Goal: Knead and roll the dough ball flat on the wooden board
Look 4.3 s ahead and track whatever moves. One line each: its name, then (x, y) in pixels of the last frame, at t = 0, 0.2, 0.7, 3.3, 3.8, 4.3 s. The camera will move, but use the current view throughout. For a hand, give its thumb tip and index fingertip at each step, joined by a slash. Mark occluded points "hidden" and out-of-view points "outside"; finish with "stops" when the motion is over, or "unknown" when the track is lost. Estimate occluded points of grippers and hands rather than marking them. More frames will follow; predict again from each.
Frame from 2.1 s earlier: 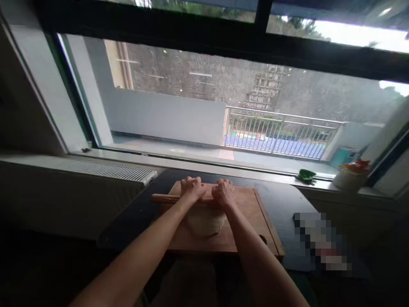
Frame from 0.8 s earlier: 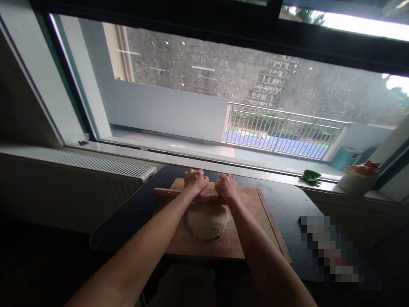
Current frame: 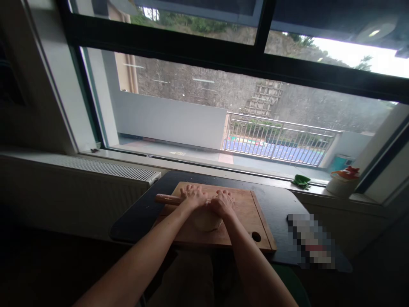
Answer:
wooden rolling pin with red label: (192, 202) (191, 200) (196, 200) (237, 194) stops
left hand: (206, 194)/(202, 191) (208, 192)/(202, 188) (204, 191)/(204, 189) (210, 200)/(208, 200) (211, 202)/(211, 204) (215, 203)/(213, 205)
right hand: (216, 196)/(217, 194) (216, 193)/(217, 192) (212, 201)/(212, 202) (251, 207)/(250, 198) stops

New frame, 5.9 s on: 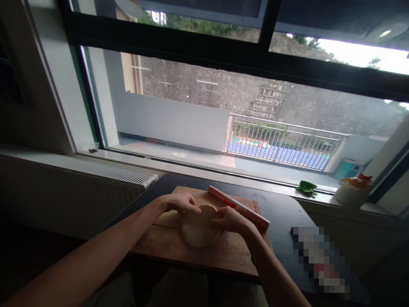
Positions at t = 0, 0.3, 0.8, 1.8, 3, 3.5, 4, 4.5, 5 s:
pale round dough: (201, 227) (200, 227) (201, 227) (202, 226) (223, 204) (211, 219) (211, 220) (211, 223) (210, 220)
left hand: (202, 212)/(198, 216) (199, 217)/(196, 218) (202, 222)/(204, 219) (205, 217)/(210, 218) (206, 196)/(212, 201) (212, 197)/(218, 199) (209, 198)/(213, 198) (214, 202)/(218, 204) (208, 197)/(213, 197)
right hand: (212, 227)/(217, 226) (213, 225)/(216, 226) (213, 225)/(217, 226) (216, 224)/(218, 224) (235, 203)/(228, 201) (226, 198)/(220, 197) (222, 202)/(218, 198) (220, 204)/(217, 204) (226, 203)/(220, 200)

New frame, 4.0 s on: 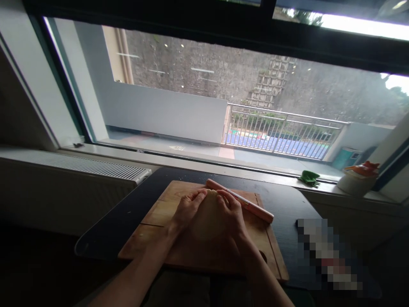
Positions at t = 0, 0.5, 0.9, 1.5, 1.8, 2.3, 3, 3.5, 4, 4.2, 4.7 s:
left hand: (206, 193)/(211, 192) (212, 197)/(217, 199) (204, 192)/(211, 191) (209, 195)/(213, 201) (205, 196)/(211, 197) (208, 197)/(211, 197) (203, 191)/(212, 192) (210, 199)/(212, 196) (208, 197)/(213, 192) (209, 200)/(216, 194) (206, 200)/(211, 201)
right hand: (221, 196)/(216, 192) (219, 198)/(215, 198) (225, 198)/(219, 194) (221, 200)/(216, 195) (220, 201)/(219, 191) (223, 197)/(219, 192) (218, 202)/(216, 192) (216, 204)/(216, 193) (221, 199)/(216, 194) (230, 195)/(223, 192) (220, 201)/(217, 193)

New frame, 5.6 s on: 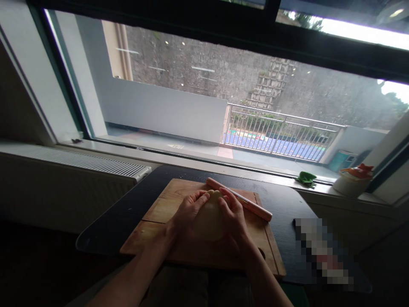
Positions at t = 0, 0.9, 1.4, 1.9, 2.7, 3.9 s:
pale round dough: (209, 217) (210, 215) (213, 215) (210, 218) (207, 210) (202, 222)
left hand: (209, 196)/(213, 194) (209, 195)/(216, 196) (214, 202)/(219, 200) (212, 199)/(218, 198) (205, 194)/(208, 187) (198, 185)/(199, 178)
right hand: (221, 199)/(220, 190) (226, 197)/(222, 189) (229, 195)/(219, 197) (223, 198)/(220, 190) (222, 202)/(217, 194) (245, 206)/(243, 201)

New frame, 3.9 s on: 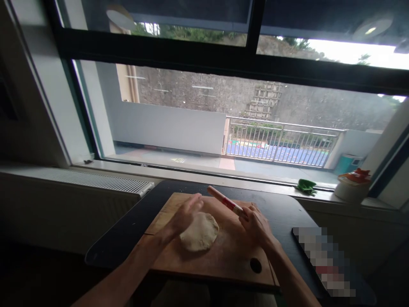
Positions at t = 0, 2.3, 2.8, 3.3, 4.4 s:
wooden rolling pin with red label: (235, 207) hidden (206, 213) (206, 211) (204, 215)

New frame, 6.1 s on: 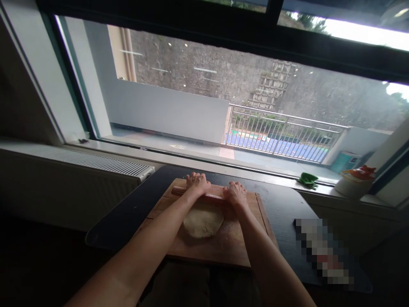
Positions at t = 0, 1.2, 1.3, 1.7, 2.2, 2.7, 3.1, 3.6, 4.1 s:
wooden rolling pin with red label: (208, 195) (209, 196) (209, 199) (208, 196) (209, 198) (207, 204) (208, 201) (205, 207) (207, 210)
left hand: (209, 181)/(205, 181) (207, 183)/(202, 181) (206, 185)/(201, 184) (205, 177)/(198, 178) (205, 180)/(200, 179) (204, 189)/(195, 186) (205, 185)/(199, 182) (203, 195)/(199, 189) (219, 192)/(216, 186)
right hand: (228, 187)/(230, 187) (227, 191)/(228, 190) (226, 193)/(228, 192) (226, 192)/(228, 191) (226, 192)/(228, 192) (221, 200)/(223, 205) (223, 196)/(224, 200) (216, 216)/(218, 209) (233, 209)/(232, 211)

